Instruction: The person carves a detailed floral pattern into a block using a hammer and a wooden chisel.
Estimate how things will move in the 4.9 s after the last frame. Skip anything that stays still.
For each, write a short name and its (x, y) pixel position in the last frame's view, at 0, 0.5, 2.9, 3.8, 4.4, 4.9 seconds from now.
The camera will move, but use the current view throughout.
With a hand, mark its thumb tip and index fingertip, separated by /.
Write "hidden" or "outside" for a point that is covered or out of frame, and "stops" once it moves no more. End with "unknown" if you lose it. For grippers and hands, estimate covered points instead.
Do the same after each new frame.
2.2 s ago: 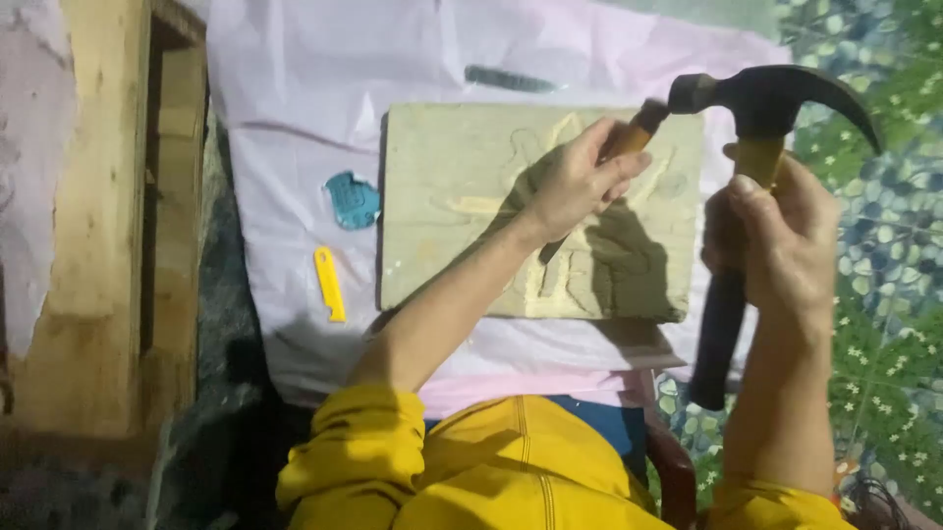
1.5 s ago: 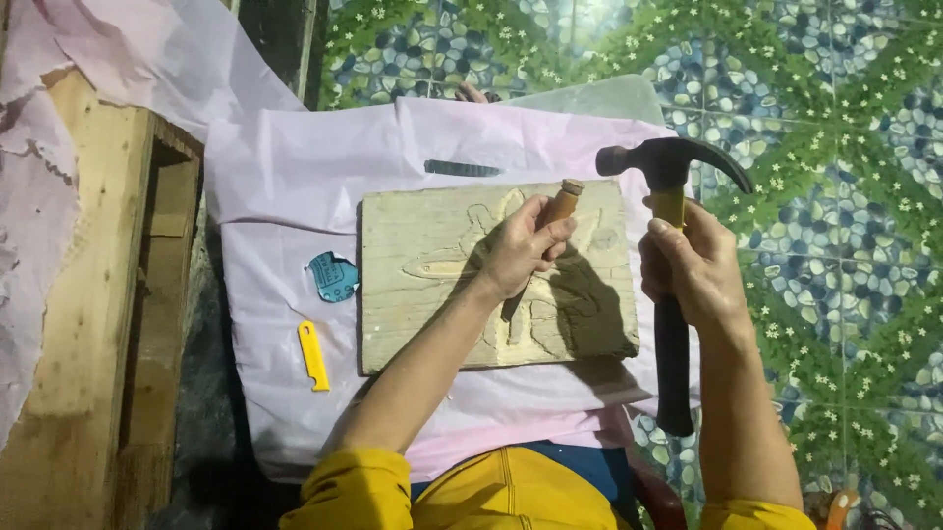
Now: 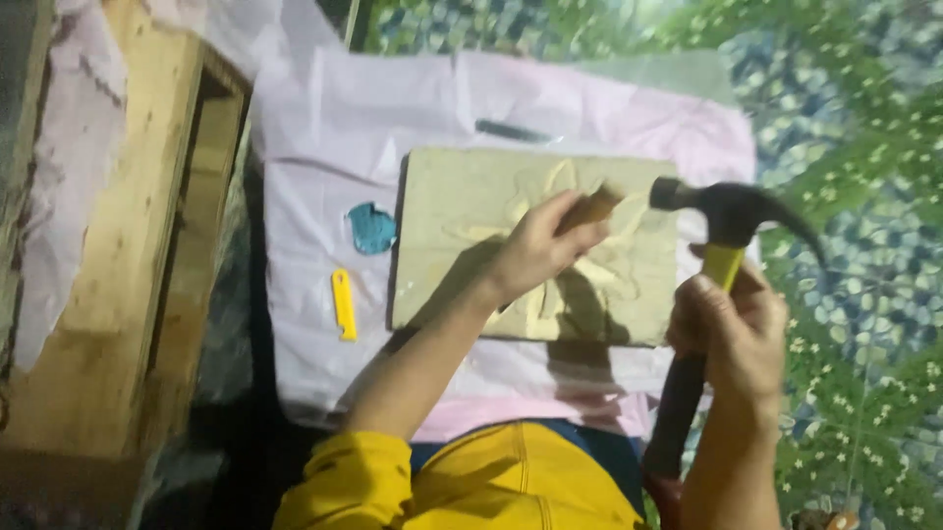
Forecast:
claw hammer with black and yellow handle: (712, 294) (662, 308) (657, 310) (710, 307) (788, 230) (788, 179)
chisel with wooden handle: (557, 238) (525, 234) hidden (624, 139) (659, 157) (644, 164)
left hand: (602, 231)/(609, 216) (583, 228)/(569, 217) unknown
right hand: (699, 284)/(695, 246) (653, 287)/(648, 284) (645, 286)/(637, 277) (705, 284)/(692, 271) (768, 214)/(768, 192) (776, 145)/(769, 133)

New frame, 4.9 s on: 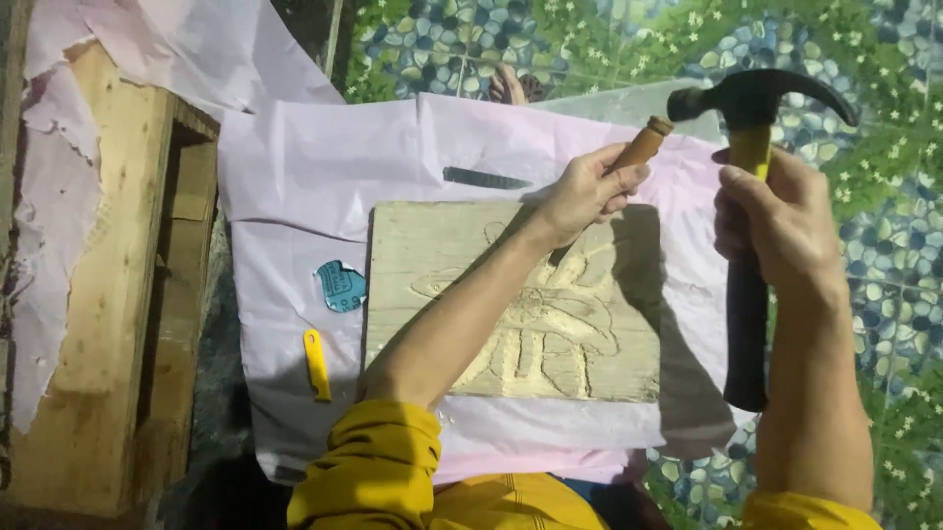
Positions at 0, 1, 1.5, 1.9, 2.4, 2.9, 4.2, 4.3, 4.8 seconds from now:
claw hammer with black and yellow handle: (748, 203) (783, 209) (737, 273) (754, 272) (762, 269) (777, 248) (781, 228) (772, 214) (767, 216)
chisel with wooden handle: (609, 191) (612, 193) (611, 189) (618, 193) (616, 194) (636, 206) (628, 191) stops
left hand: (643, 172)/(654, 157) (642, 171)/(664, 163) (637, 178)/(656, 162) (639, 183)/(661, 158) (636, 184)/(658, 168) (658, 201)/(677, 188) (658, 188)/(669, 160) (659, 189)/(670, 158) (654, 191)/(662, 156)
right hand: (733, 171)/(726, 158) (763, 185)/(759, 172) (719, 261)/(711, 235) (735, 257)/(729, 235) (739, 255)/(736, 236) (755, 235)/(751, 208) (766, 203)/(763, 189) (756, 194)/(754, 183) (750, 191)/(749, 174)

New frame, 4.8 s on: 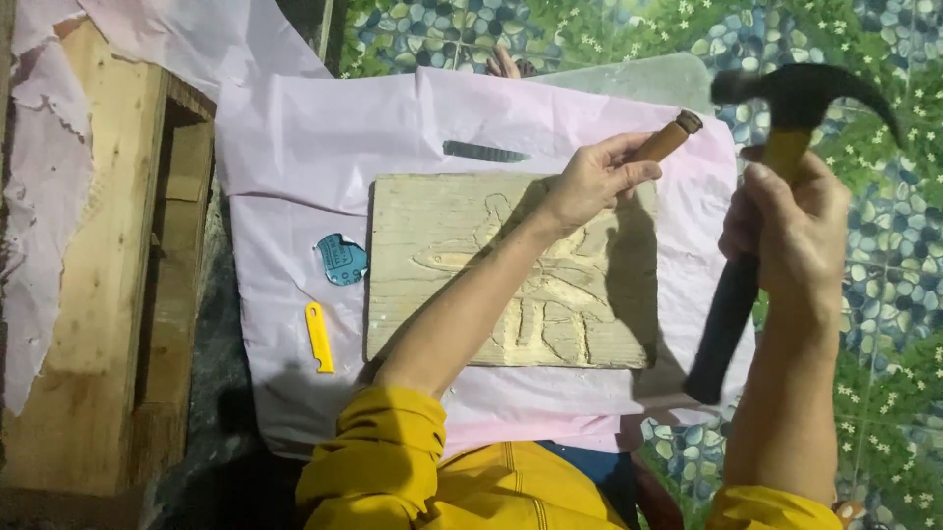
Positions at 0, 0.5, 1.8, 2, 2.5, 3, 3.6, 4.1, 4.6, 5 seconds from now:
claw hammer with black and yellow handle: (768, 197) (749, 217) (743, 191) (743, 185) (735, 179) (690, 279) (649, 314) stops
chisel with wooden handle: (626, 174) (623, 169) (600, 151) (599, 149) (604, 153) (583, 151) (521, 224) (497, 255) (497, 247) (495, 238)
left hand: (655, 174)/(663, 140) (652, 175)/(660, 142) (630, 152)/(630, 108) (630, 151)/(627, 109) (633, 150)/(629, 111) (613, 132)/(611, 107) (566, 232)/(565, 214) (540, 273)/(547, 232) (528, 263)/(535, 243) (525, 249)/(533, 230)
right hand: (751, 172)/(750, 156) (737, 177)/(732, 167) (727, 160)/(723, 143) (727, 150)/(719, 135) (729, 129)/(721, 125) (691, 232)/(674, 224) (647, 272)/(631, 263) stops

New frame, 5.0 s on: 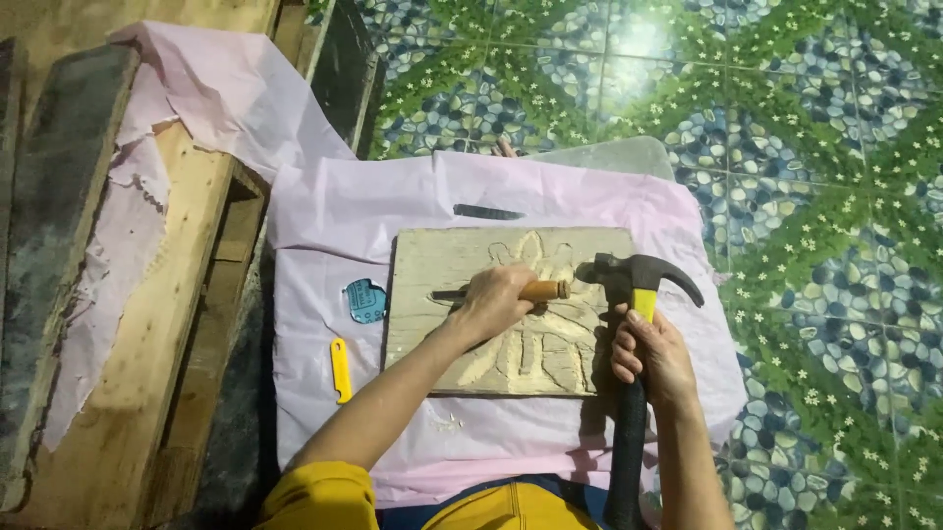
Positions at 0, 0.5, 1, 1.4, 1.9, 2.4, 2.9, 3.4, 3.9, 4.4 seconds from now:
claw hammer with black and yellow handle: (638, 350) (639, 351) (637, 340) (636, 338) (637, 342) (640, 341) (687, 302) (688, 251) (691, 213) (689, 226)
chisel with wooden handle: (502, 293) (509, 287) (487, 249) (505, 294) (498, 307) (562, 211) (577, 210) (571, 210) (581, 211) (584, 209)
left hand: (529, 302)/(535, 286) (533, 300)/(540, 281) (526, 248)/(520, 227) (551, 305)/(544, 274) (538, 326)/(536, 297) (590, 205)/(594, 198) (597, 209)/(604, 191) (590, 199)/(596, 179) (603, 204)/(607, 189) (608, 205)/(610, 189)
right hand: (635, 311)/(623, 304) (636, 309)/(625, 303) (630, 310)/(621, 305) (630, 306)/(619, 300) (632, 307)/(621, 300) (635, 308)/(624, 302) (675, 286)/(671, 280) (667, 239)/(664, 226) (673, 194)/(680, 190) (671, 201)/(669, 192)

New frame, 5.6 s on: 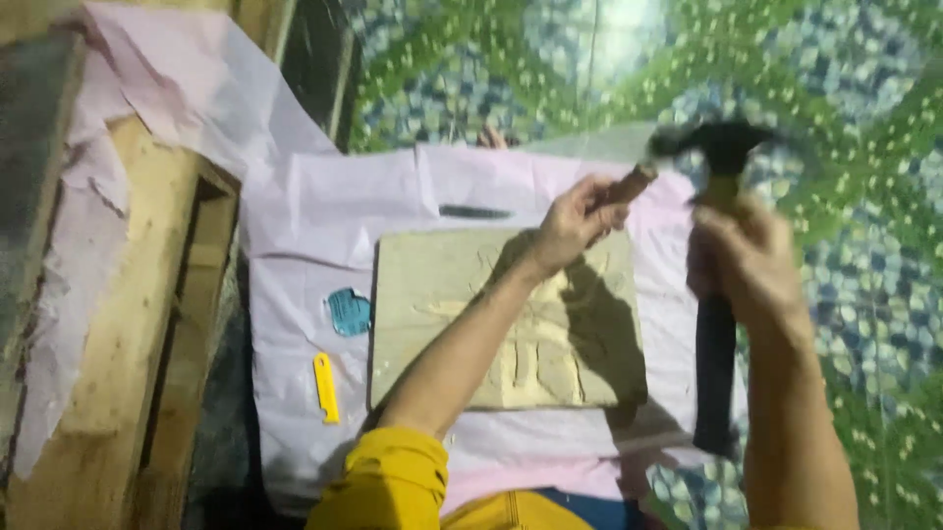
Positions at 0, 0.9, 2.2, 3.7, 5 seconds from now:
claw hammer with black and yellow handle: (718, 250) (731, 230) (645, 339) (646, 334) (738, 356)
chisel with wooden handle: (592, 215) (592, 201) (504, 250) (491, 313) (613, 251)
left hand: (623, 209)/(628, 189) (617, 196)/(625, 177) (540, 255)/(536, 228) (525, 319)/(525, 296) (654, 262)/(649, 233)
right hand: (707, 211)/(706, 205) (705, 218)/(704, 200) (632, 302)/(623, 291) (629, 308)/(624, 297) (725, 338)/(718, 323)

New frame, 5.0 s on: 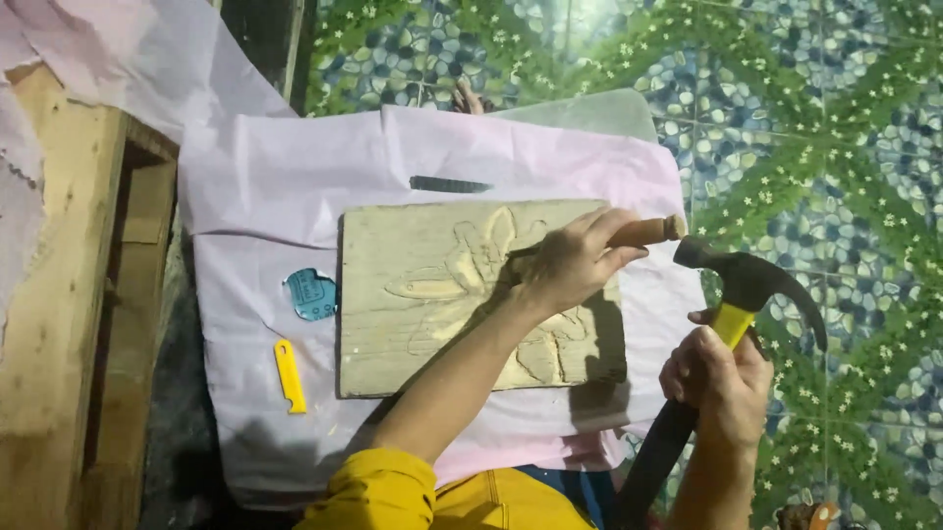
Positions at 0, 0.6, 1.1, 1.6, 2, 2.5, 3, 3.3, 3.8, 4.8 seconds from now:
claw hammer with black and yellow handle: (718, 350) (729, 335) (751, 345) (753, 333) (746, 335) (722, 336) (720, 327) (722, 326) (728, 328) (735, 332)
left hand: (639, 253)/(637, 223) (640, 256)/(636, 224) (650, 257)/(651, 229) (650, 259)/(655, 231) (652, 264)/(661, 236) (645, 261)/(658, 237) (649, 256)/(651, 232) (645, 255)/(647, 237) (650, 254)/(652, 228) (640, 250)/(647, 219)
right hand: (707, 333)/(698, 316) (719, 316)/(713, 301) (737, 328)/(729, 316) (734, 320)/(730, 310) (729, 320)/(726, 310) (710, 317)/(709, 311) (716, 301)/(713, 305) (710, 299)/(705, 298) (718, 307)/(711, 300) (719, 312)/(718, 306)

